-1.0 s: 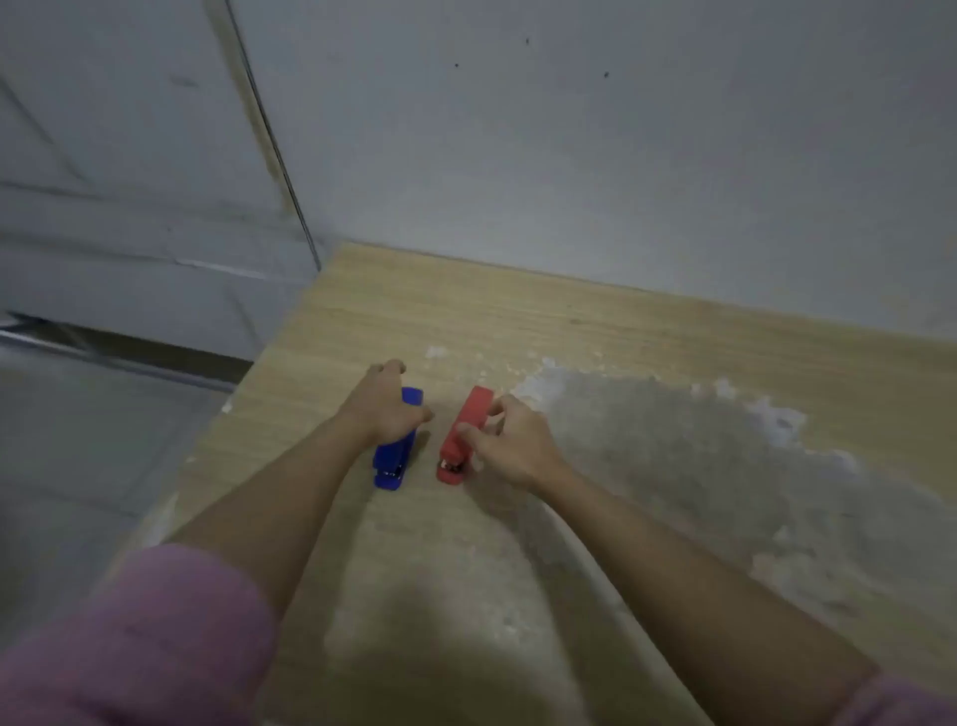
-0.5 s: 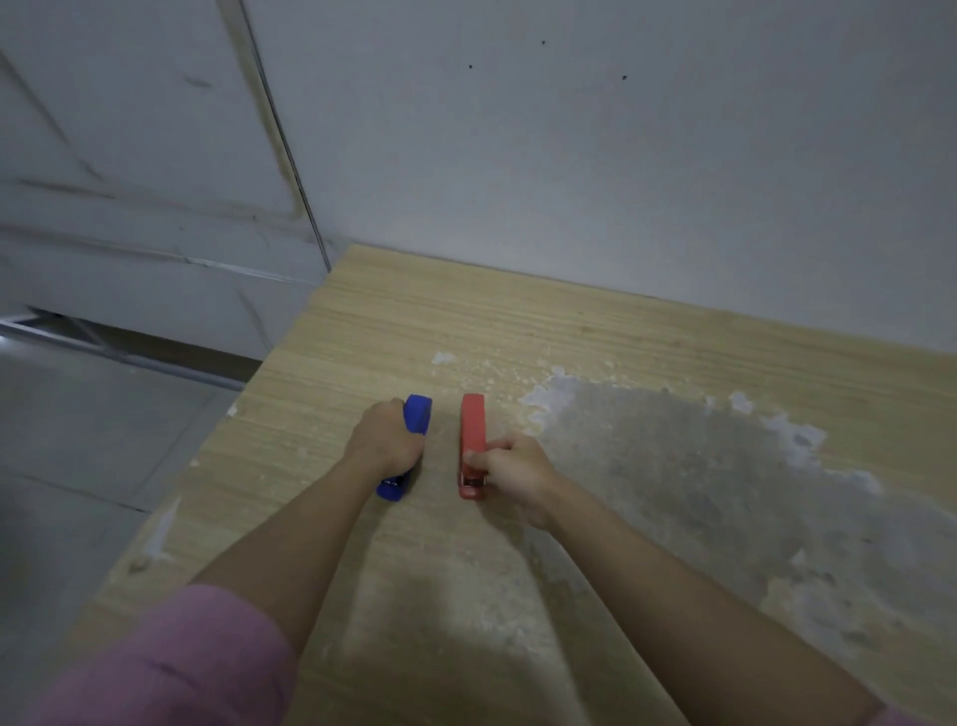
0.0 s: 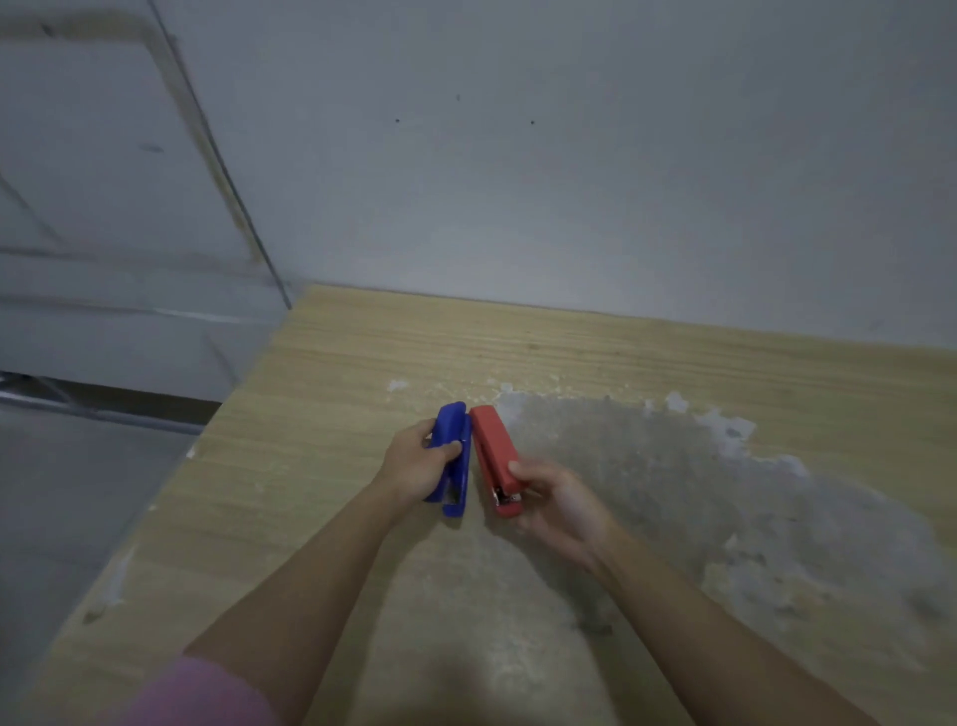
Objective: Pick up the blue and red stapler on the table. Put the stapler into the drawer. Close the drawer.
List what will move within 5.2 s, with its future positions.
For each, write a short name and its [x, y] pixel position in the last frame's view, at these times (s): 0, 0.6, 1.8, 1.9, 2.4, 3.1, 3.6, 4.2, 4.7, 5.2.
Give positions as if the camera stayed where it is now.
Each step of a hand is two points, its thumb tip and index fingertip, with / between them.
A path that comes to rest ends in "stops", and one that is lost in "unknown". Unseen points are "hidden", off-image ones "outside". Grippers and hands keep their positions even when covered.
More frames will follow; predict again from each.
blue stapler: [450, 458] [871, 595] outside outside outside outside outside outside hidden hidden
red stapler: [496, 458] [945, 617] outside outside outside outside outside outside hidden hidden
left hand: [459, 444]/[457, 427] [882, 584]/[843, 531] outside outside outside outside outside outside outside outside
right hand: [502, 473]/[491, 467] outside/[896, 567] outside outside outside outside outside outside outside outside

